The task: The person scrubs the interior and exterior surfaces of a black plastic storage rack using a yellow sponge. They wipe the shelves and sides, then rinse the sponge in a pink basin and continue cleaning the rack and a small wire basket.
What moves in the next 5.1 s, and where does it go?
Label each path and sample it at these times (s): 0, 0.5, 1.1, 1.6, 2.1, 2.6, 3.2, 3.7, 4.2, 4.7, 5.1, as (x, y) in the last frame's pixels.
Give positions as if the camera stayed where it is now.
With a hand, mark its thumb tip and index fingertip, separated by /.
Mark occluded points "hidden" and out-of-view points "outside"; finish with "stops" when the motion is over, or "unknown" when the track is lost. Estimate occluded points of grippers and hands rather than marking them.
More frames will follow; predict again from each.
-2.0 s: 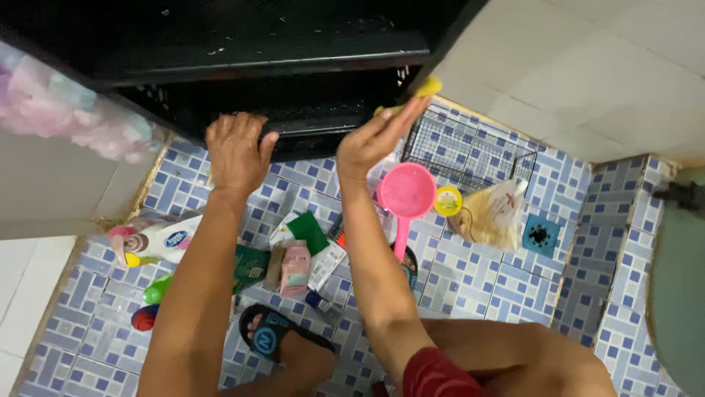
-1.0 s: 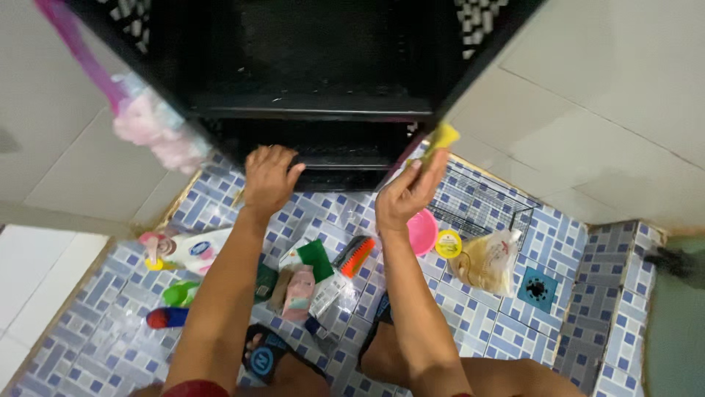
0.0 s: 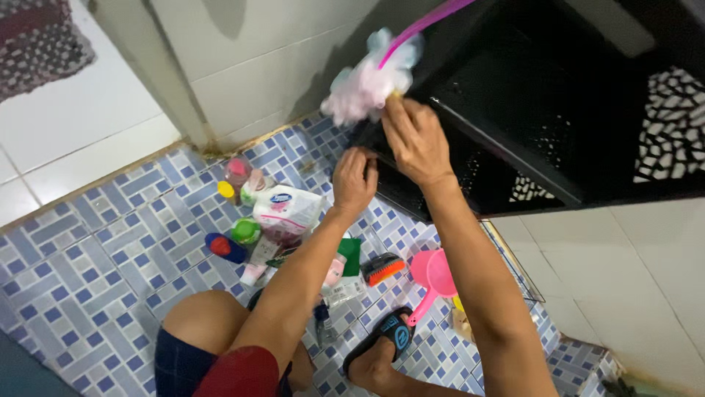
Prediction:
yellow sponge: (393, 99) hidden hidden hidden hidden (432, 178) (409, 238) (435, 290) hidden hidden hidden
left hand: (374, 159)/(373, 154) (353, 138)/(350, 119) (395, 144)/(382, 119) (405, 141)/(388, 129) (409, 141)/(391, 126) (400, 139)/(383, 127) (399, 132)/(383, 123) (369, 125)/(366, 107) unknown
right hand: (387, 126)/(382, 102) (359, 170)/(358, 150) (383, 178)/(381, 164) (361, 194)/(357, 184) (347, 194)/(342, 180) (424, 195)/(430, 176) (416, 231)/(414, 224) (419, 288)/(419, 293) (602, 364)/(591, 391) (612, 371)/(589, 381) (623, 373)/(595, 379)

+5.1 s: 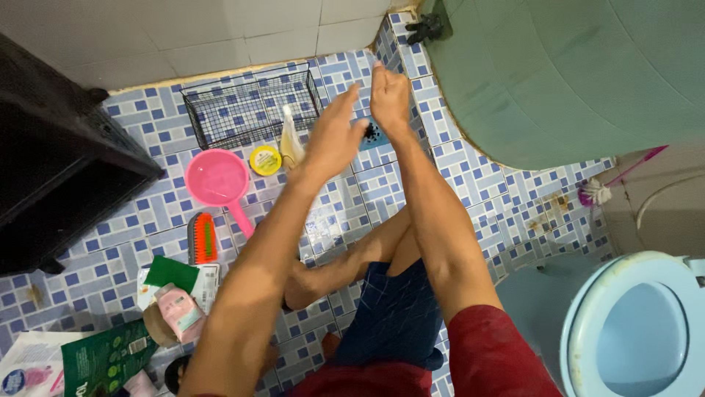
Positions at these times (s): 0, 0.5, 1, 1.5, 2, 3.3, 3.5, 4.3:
yellow sponge: hidden hidden (11, 149) hidden hidden outside hidden hidden
left hand: (360, 123)/(350, 85) (387, 116)/(390, 87) outside outside outside outside outside outside
right hand: (377, 63)/(379, 90) (386, 73)/(387, 88) (34, 160)/outside outside outside outside outside outside

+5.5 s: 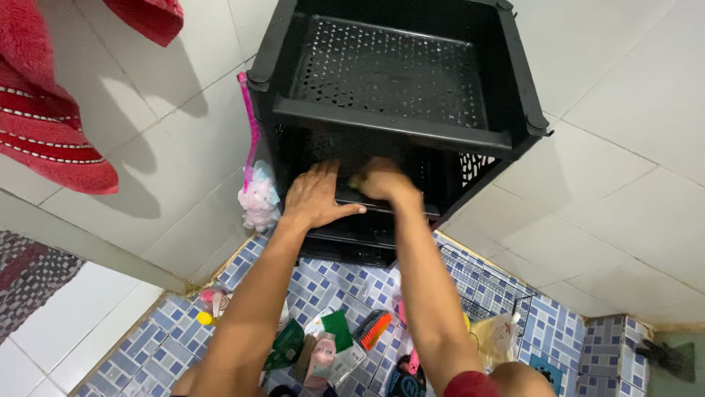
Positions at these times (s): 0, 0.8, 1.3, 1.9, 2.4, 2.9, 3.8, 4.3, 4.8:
yellow sponge: (357, 182) hidden hidden (291, 170) (362, 201) (409, 73) (388, 96) (370, 96) hidden
left hand: (361, 211)/(332, 158) (362, 208)/(328, 156) (361, 205)/(332, 175) (361, 209)/(343, 171) (354, 204)/(342, 175) (360, 136)/(332, 91) (366, 116)/(357, 81) (360, 111)/(351, 77) (363, 115)/(352, 84)
right hand: (361, 182)/(368, 176) (376, 143)/(376, 127) (311, 131)/(311, 125) (300, 202)/(288, 183) (364, 222)/(359, 205) (399, 106)/(406, 74) (385, 134)/(386, 100) (370, 125)/(368, 96) (424, 64)/(431, 67)

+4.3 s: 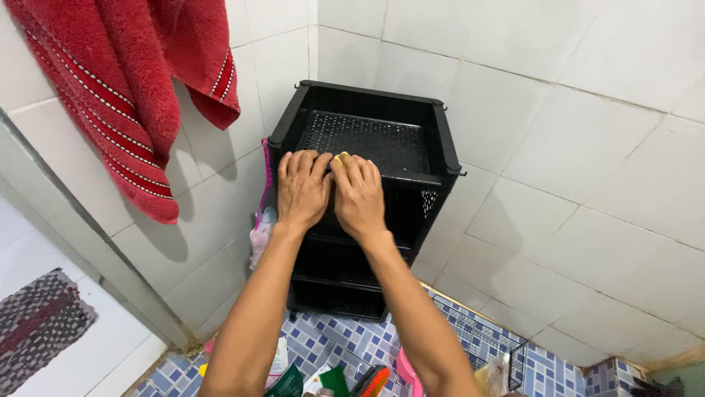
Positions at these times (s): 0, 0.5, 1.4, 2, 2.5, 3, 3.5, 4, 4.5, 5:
yellow sponge: (340, 159) hidden hidden (288, 118) (277, 121) (284, 119) (344, 135) (390, 148) (374, 151) (356, 154)
left hand: (336, 173)/(330, 153) (339, 176)/(331, 157) (335, 175)/(324, 154) (336, 184)/(323, 167) (337, 173)/(325, 157) (342, 174)/(329, 151) (342, 179)/(331, 159) stops
right hand: (341, 177)/(338, 158) (382, 149)/(388, 151) (334, 157)/(321, 147) (296, 125)/(284, 116) (291, 127)/(275, 117) (298, 127)/(281, 115) (371, 175)/(365, 169) (396, 158)/(396, 158) (399, 156)/(398, 151) (377, 158)/(358, 146)

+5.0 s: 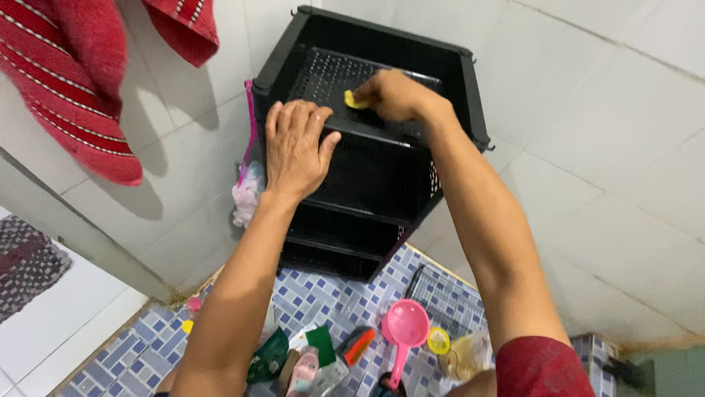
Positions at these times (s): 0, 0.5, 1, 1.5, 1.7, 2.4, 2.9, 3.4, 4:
yellow sponge: (356, 99) hidden hidden hidden hidden (288, 164) (498, 258) hidden hidden
left hand: (340, 134)/(328, 109) (338, 168)/(327, 139) (349, 192)/(331, 194) (349, 198)/(333, 191) (345, 196)/(330, 190) (346, 194)/(331, 193) (462, 256)/(465, 241) (618, 336)/(599, 327) (616, 350)/(603, 343)
right hand: (381, 105)/(359, 88) (373, 216)/(365, 195) (388, 176)/(394, 178) (379, 137)/(384, 129) (353, 134)/(357, 126) (301, 163)/(290, 157) (478, 247)/(480, 251) (599, 319)/(579, 333) (603, 337)/(586, 354)

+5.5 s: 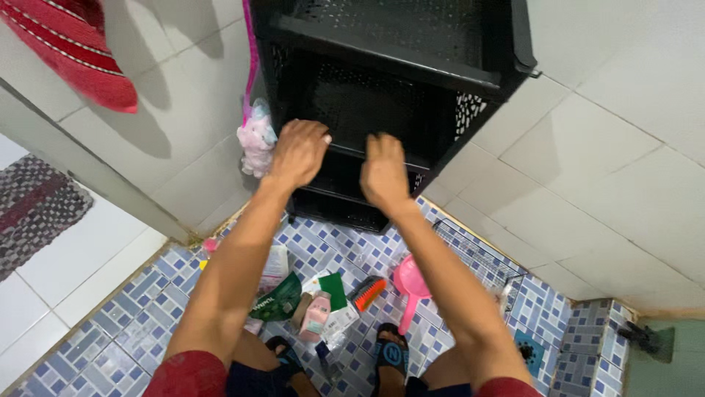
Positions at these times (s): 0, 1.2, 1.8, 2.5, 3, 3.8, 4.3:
yellow sponge: hidden hidden (358, 161) (366, 182) (369, 192) hidden hidden
left hand: (327, 134)/(324, 123) (326, 156)/(323, 137) (330, 155)/(331, 137) (338, 158)/(338, 136) (331, 160)/(339, 137) (329, 159)/(333, 142) (324, 158)/(334, 145)
right hand: (365, 160)/(367, 133) (289, 96)/(286, 87) (361, 177)/(354, 163) (299, 201)/(298, 187) (358, 208)/(362, 192) (316, 186)/(313, 176) (322, 167)/(326, 159)

